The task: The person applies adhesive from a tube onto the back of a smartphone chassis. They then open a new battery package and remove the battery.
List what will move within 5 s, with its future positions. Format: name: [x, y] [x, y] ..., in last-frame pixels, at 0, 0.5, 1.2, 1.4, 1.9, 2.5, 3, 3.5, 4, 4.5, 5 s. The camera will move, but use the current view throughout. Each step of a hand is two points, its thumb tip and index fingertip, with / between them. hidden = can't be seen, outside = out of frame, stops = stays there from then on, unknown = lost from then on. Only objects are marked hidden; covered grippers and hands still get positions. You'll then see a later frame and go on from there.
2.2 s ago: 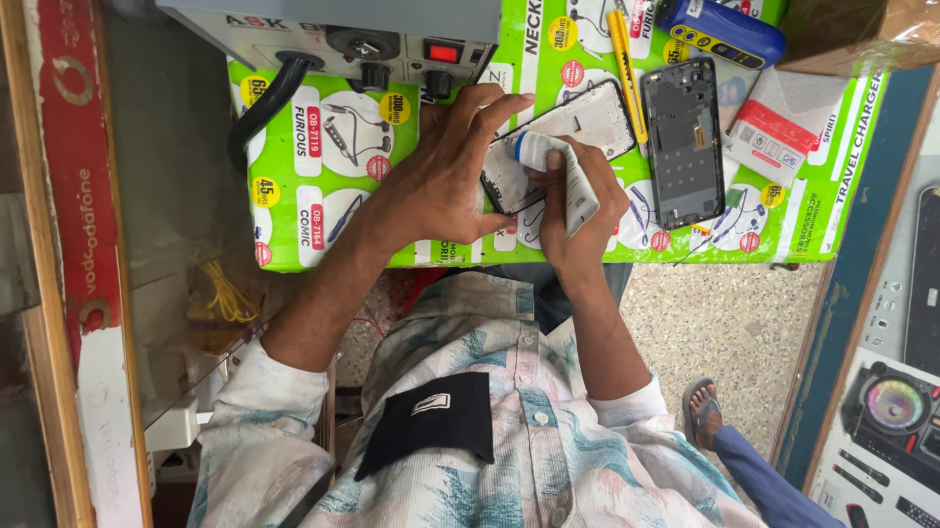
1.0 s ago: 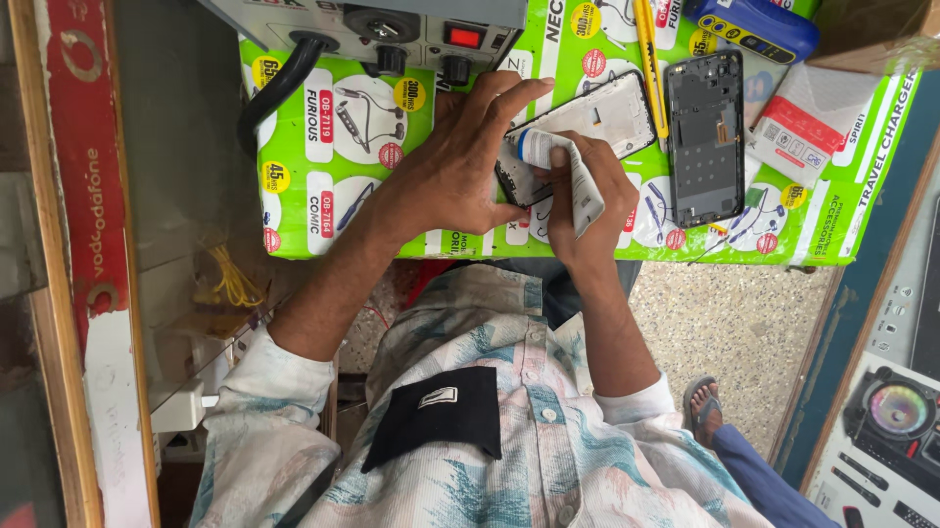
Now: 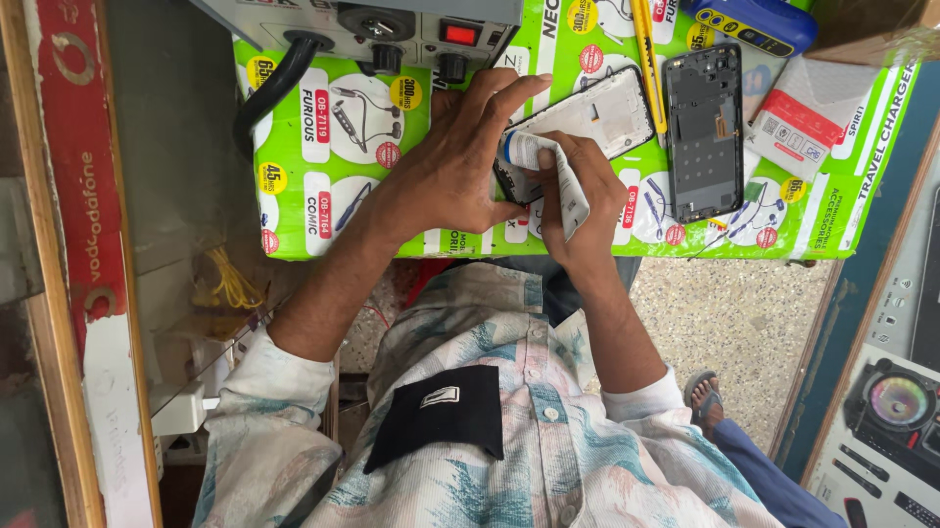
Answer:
white adhesive tube: [555, 172] [558, 171] [575, 169] [594, 155] [590, 141] [586, 144] [589, 147] [591, 150] [586, 144] [599, 151] [645, 135]
silver phone chassis with black rim: [574, 135] [575, 134] [577, 141] [586, 155] [578, 156] stops
left hand: [517, 216]/[538, 85] [514, 214]/[536, 85] [513, 213]/[540, 86] [508, 200]/[548, 84] [505, 201]/[541, 86] [503, 201]/[540, 82] [504, 200]/[540, 83] [501, 198]/[539, 83] [503, 200]/[539, 83] [508, 198]/[536, 74] [513, 198]/[532, 58]
right hand: [549, 153]/[545, 132] [546, 153]/[544, 130] [561, 149]/[559, 134] [580, 134]/[581, 121] [569, 119]/[572, 108] [565, 121]/[568, 110] [564, 125]/[566, 116] [564, 130]/[568, 120] [565, 123]/[568, 116] [590, 138]/[583, 114] [641, 126]/[601, 98]

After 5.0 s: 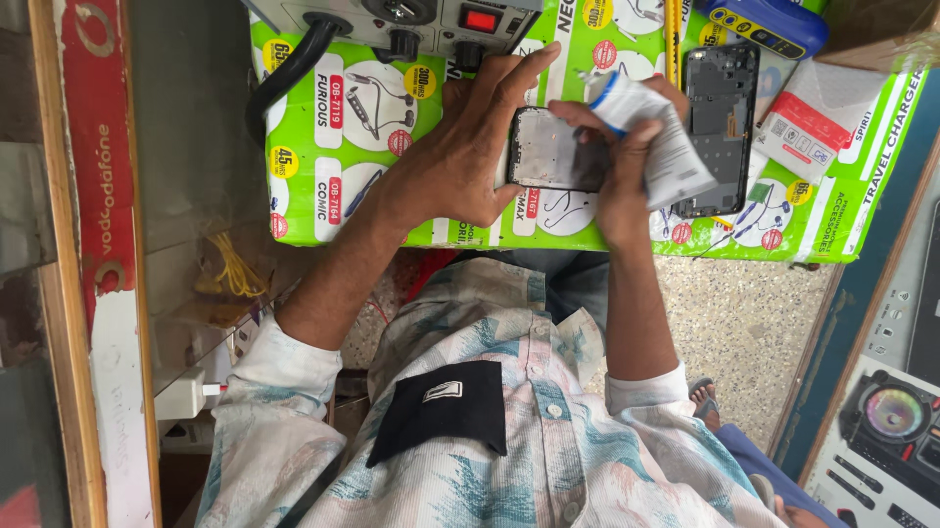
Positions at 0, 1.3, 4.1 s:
left hand: [519, 195]/[546, 53] [521, 186]/[543, 60] [452, 149]/[467, 67]
right hand: [650, 126]/[611, 97] [678, 23]/[658, 13] [601, 276]/[605, 254]

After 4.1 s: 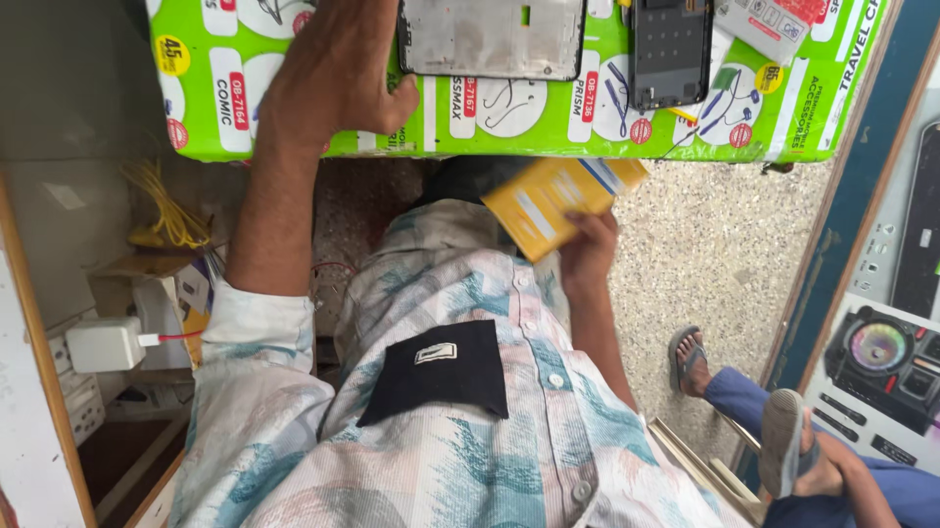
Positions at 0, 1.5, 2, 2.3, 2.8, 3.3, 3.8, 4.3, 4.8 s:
yellow package: [562, 198] outside outside outside outside outside stops
blue protective film: hidden hidden hidden [694, 44] [768, 68] [842, 92] [681, 15] outside outside
left hand: [400, 74]/outside [519, 87]/outside [80, 135]/outside [553, 85]/[596, 23] outside unknown
right hand: [575, 215]/[578, 192] outside outside outside outside outside outside outside outside

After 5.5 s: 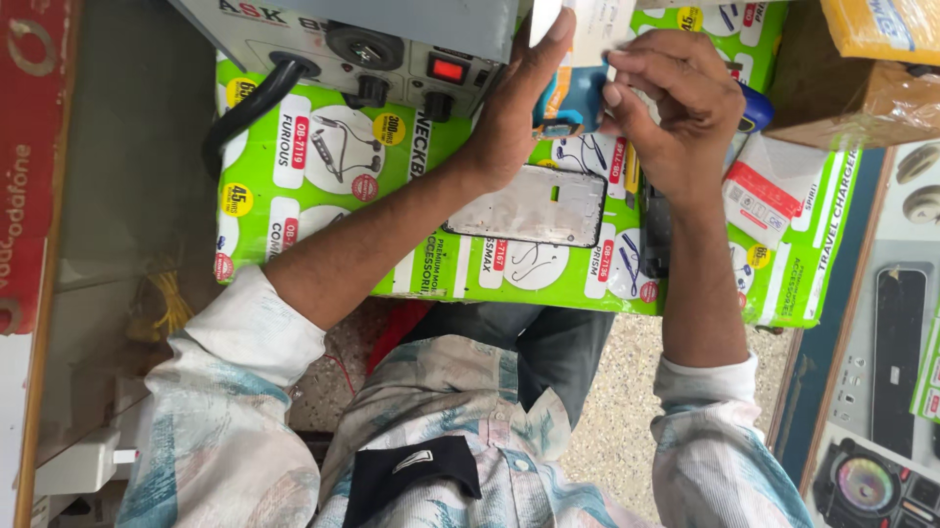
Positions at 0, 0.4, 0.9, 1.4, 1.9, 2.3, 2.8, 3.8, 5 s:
flat silver-backed replacement part with orange flex cable: [585, 37] [581, 45] [582, 52] [582, 65] [578, 61] [578, 64] [579, 61] [602, 101] [568, 156]
blue protective film: [576, 97] [573, 103] [578, 112] [570, 120] [568, 122] [567, 124] [572, 114] [687, 65] hidden
left hand: [555, 30]/[595, 16] [549, 46]/outside [549, 61]/[584, 29] [560, 75]/[582, 36] [558, 76]/[576, 30] [557, 83]/[586, 49] [554, 71]/[581, 28] [578, 170]/[596, 41] [633, 179]/[595, 96]
right hand: [609, 92]/[617, 61] [604, 90]/[612, 70] [601, 107]/[621, 75] [601, 108]/[617, 93] [599, 98]/[612, 86] [597, 100]/[612, 84] [597, 94]/[620, 64] [740, 50]/[761, 36] [662, 56]/[648, 85]

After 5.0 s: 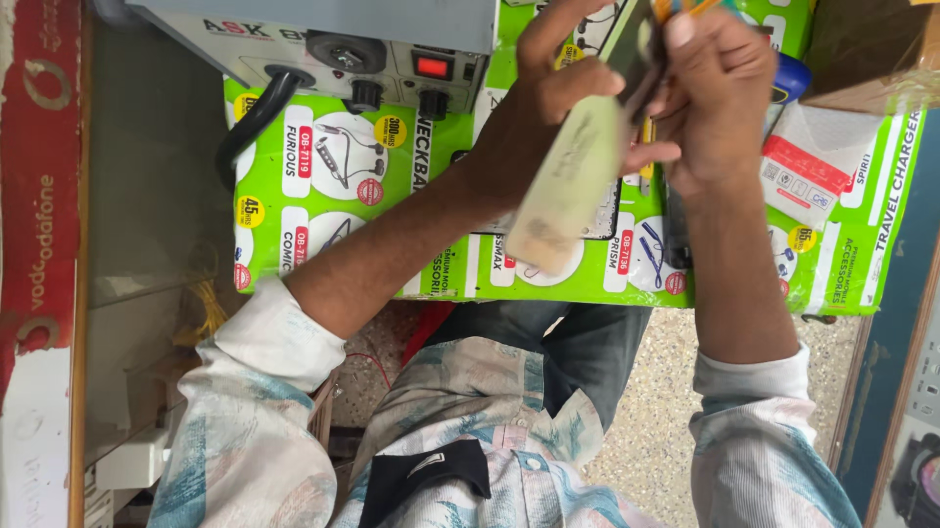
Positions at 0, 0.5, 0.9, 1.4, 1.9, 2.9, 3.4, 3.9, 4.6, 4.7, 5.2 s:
flat silver-backed replacement part with orange flex cable: [585, 144] [601, 129] [579, 136] [575, 139] [579, 140] [586, 150] [584, 148] [583, 135] stops
left hand: [656, 163]/[606, 77] [588, 52]/[637, 59] [579, 47]/[655, 35] [565, 60]/[633, 71] [570, 65]/[646, 73] [603, 89]/[660, 104] [603, 78]/[661, 87] [602, 44]/[675, 48] [611, 61]/[671, 56] [614, 61]/[673, 49] [619, 70]/[675, 38]
right hand: [683, 27]/[670, 60] [718, 27]/[707, 48] [663, 39]/[708, 51] [656, 48]/[687, 36] [678, 53]/[698, 38] [692, 55]/[709, 40] [684, 54]/[713, 45] [681, 47]/[792, 53] [684, 40]/[779, 68] [684, 39]/[778, 68] [679, 37]/[787, 46]

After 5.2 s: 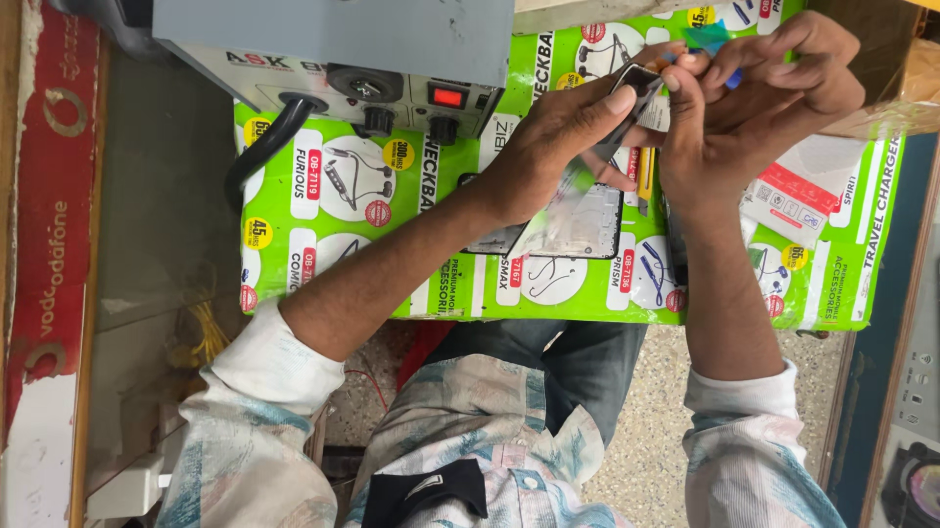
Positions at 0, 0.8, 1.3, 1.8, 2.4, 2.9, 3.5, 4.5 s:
flat silver-backed replacement part with orange flex cable: [585, 161] [585, 162] [586, 167] [585, 161] [583, 165] [583, 162] [584, 163] [575, 136]
left hand: [618, 96]/[669, 66] [618, 97]/[672, 62] [623, 105]/[672, 74] [612, 98]/[669, 70] [618, 109]/[671, 84] [624, 111]/[671, 63] [626, 102]/[665, 47] [567, 38]/[646, 11]
right hand: [672, 65]/[775, 75] [682, 59]/[773, 82] [673, 68]/[769, 73] [678, 65]/[774, 87] [677, 77]/[773, 85] [679, 79]/[816, 62] [673, 83]/[805, 64] [736, 66]/[761, 32]

